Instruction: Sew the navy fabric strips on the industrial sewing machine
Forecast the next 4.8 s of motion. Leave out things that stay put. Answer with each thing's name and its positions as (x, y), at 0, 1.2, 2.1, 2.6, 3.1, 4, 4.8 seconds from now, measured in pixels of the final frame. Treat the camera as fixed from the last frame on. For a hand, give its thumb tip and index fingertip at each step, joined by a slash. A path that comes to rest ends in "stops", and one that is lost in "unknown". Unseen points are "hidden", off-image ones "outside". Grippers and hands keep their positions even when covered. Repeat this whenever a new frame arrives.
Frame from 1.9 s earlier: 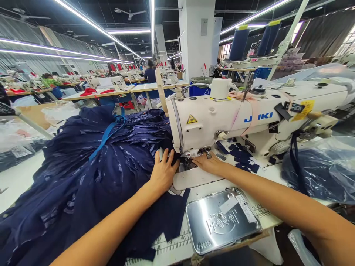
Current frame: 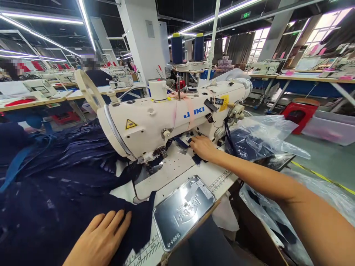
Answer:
navy fabric piece with strap: (133, 216) (142, 186) (142, 187) (142, 186) (144, 181) (143, 178) (137, 175)
small navy fabric tab: (190, 142) (168, 172) (155, 171) (153, 173) (152, 170) (152, 168) (150, 170)
left hand: (105, 234)/(131, 218) (151, 182)/(154, 185) (152, 203)/(160, 189) (153, 198)/(159, 191) (151, 194)/(157, 190) (154, 184)/(157, 180) (143, 185)/(153, 177)
right hand: (194, 146)/(193, 148) (170, 175)/(171, 174) (160, 172)/(162, 176) (159, 174)/(159, 178) (162, 176)/(155, 177) (164, 169)/(154, 169) (157, 176)/(152, 178)

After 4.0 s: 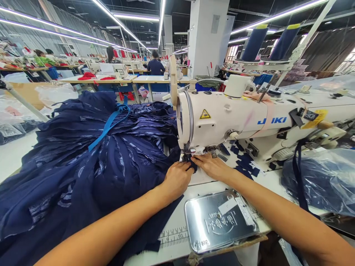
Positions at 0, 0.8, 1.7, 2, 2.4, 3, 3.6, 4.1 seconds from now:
navy fabric piece with strap: (188, 165) (184, 160) (182, 158) (181, 157) (180, 155) (173, 151) (172, 149) (174, 148)
left hand: (189, 173)/(192, 171) (181, 170)/(189, 166) (178, 173)/(188, 168) (178, 169)/(187, 167) (176, 163)/(186, 162) (174, 165)/(179, 160) (173, 159)/(181, 157) (176, 156)/(181, 156)
right hand: (201, 164)/(190, 159) (195, 168)/(189, 167) (195, 170)/(189, 169) (194, 170)/(189, 168) (194, 168)/(189, 162) (194, 156)/(191, 156) (194, 160)/(193, 161) (193, 158)/(194, 161)

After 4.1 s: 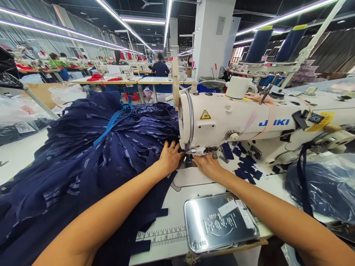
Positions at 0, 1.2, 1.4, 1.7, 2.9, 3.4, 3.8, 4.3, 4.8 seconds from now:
navy fabric piece with strap: (175, 148) (189, 154) (189, 154) (189, 154) hidden hidden hidden hidden hidden
navy fabric piece with strap: hidden (176, 189) (202, 181) (193, 171) (190, 171) (190, 169) (189, 169) (188, 165) (188, 163)
small navy fabric tab: hidden (238, 170) (236, 168) (231, 159) (193, 162) (192, 163) (191, 161) (190, 159) (190, 158)
left hand: (177, 156)/(182, 156) (173, 179)/(171, 189) (204, 174)/(194, 184) (197, 170)/(190, 177) (185, 186)/(195, 179) (185, 183)/(193, 180) (185, 179)/(190, 179) (187, 175)/(190, 176) (188, 171)/(191, 169)
right hand: (194, 158)/(195, 162) (241, 172)/(240, 172) (235, 172)/(236, 172) (231, 165)/(230, 169) (196, 165)/(197, 168) (196, 168)/(195, 171) (200, 169)/(191, 167) (202, 165)/(191, 163) (202, 162)/(191, 160)

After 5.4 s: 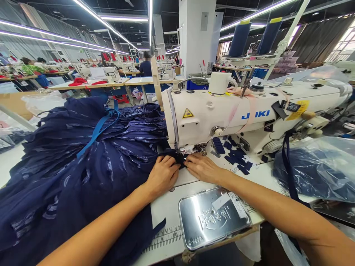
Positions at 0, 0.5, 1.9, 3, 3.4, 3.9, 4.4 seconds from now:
left hand: (176, 169)/(180, 166) (175, 175)/(180, 171) (181, 174)/(186, 172) (177, 173)/(184, 167) (173, 178)/(183, 170) (168, 173)/(181, 169) (169, 170)/(181, 167)
right hand: (187, 166)/(184, 165) (189, 165)/(185, 164) (192, 160)/(184, 159) (190, 167)/(185, 169) (190, 169)/(184, 169) (188, 169)/(183, 168) (186, 169)/(182, 167)

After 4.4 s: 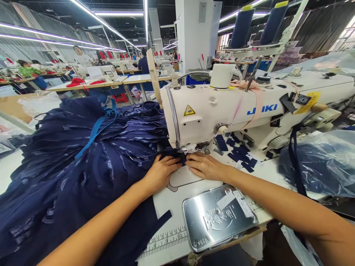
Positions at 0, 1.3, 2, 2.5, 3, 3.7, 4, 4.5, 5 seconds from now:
bundle of navy fabric tied with blue ribbon: (82, 164) (82, 164) (82, 164) (82, 164) (82, 164) (56, 204) (75, 187) (80, 173) (80, 173)
navy fabric piece with strap: (174, 157) (166, 148) (167, 146) (166, 147) (154, 156) hidden hidden hidden hidden
navy fabric piece with strap: hidden hidden hidden hidden hidden outside (165, 209) (156, 202) (176, 174)
left hand: (171, 170)/(183, 166) (169, 157)/(178, 153) (169, 156)/(179, 152) (172, 159)/(178, 154) (123, 177)/(133, 167) (133, 245)/(136, 262) (157, 198)/(161, 201) (141, 193)/(157, 185) (173, 168)/(170, 168)
right hand: (189, 168)/(185, 166) (188, 157)/(188, 160) (188, 156)/(189, 159) (188, 156)/(187, 157) (190, 157)/(187, 156) (145, 148)/(148, 147) (151, 138)/(152, 139) (168, 178)/(165, 162) (234, 157)/(234, 159)

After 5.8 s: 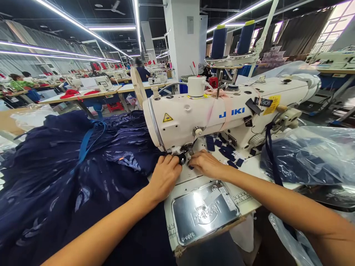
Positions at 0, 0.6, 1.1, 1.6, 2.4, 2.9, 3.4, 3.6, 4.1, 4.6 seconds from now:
navy fabric piece with strap: (175, 160) (173, 171) (176, 172) (175, 170) (176, 171) (176, 169) (175, 166) (170, 165) (169, 164) (167, 163)
small navy fabric tab: (190, 166) (188, 168) (177, 163) (176, 163) (175, 162) (175, 161) (175, 159) (175, 161) (175, 164) (174, 163)
left hand: (177, 171)/(177, 177) (171, 189)/(182, 178) (171, 189)/(181, 181) (173, 186)/(179, 183) (174, 181)/(179, 177) (175, 177)/(179, 173) (174, 178)/(178, 172) (163, 176)/(171, 177) (167, 176)/(176, 170) (164, 176)/(174, 170)
right hand: (194, 163)/(191, 169) (189, 170)/(189, 170) (179, 165)/(179, 169) (180, 165)/(180, 168) (184, 167)/(176, 165) (185, 165)/(176, 163) (186, 163)/(176, 161) (181, 166)/(178, 165) (180, 169)/(176, 172) (181, 170)/(176, 172)

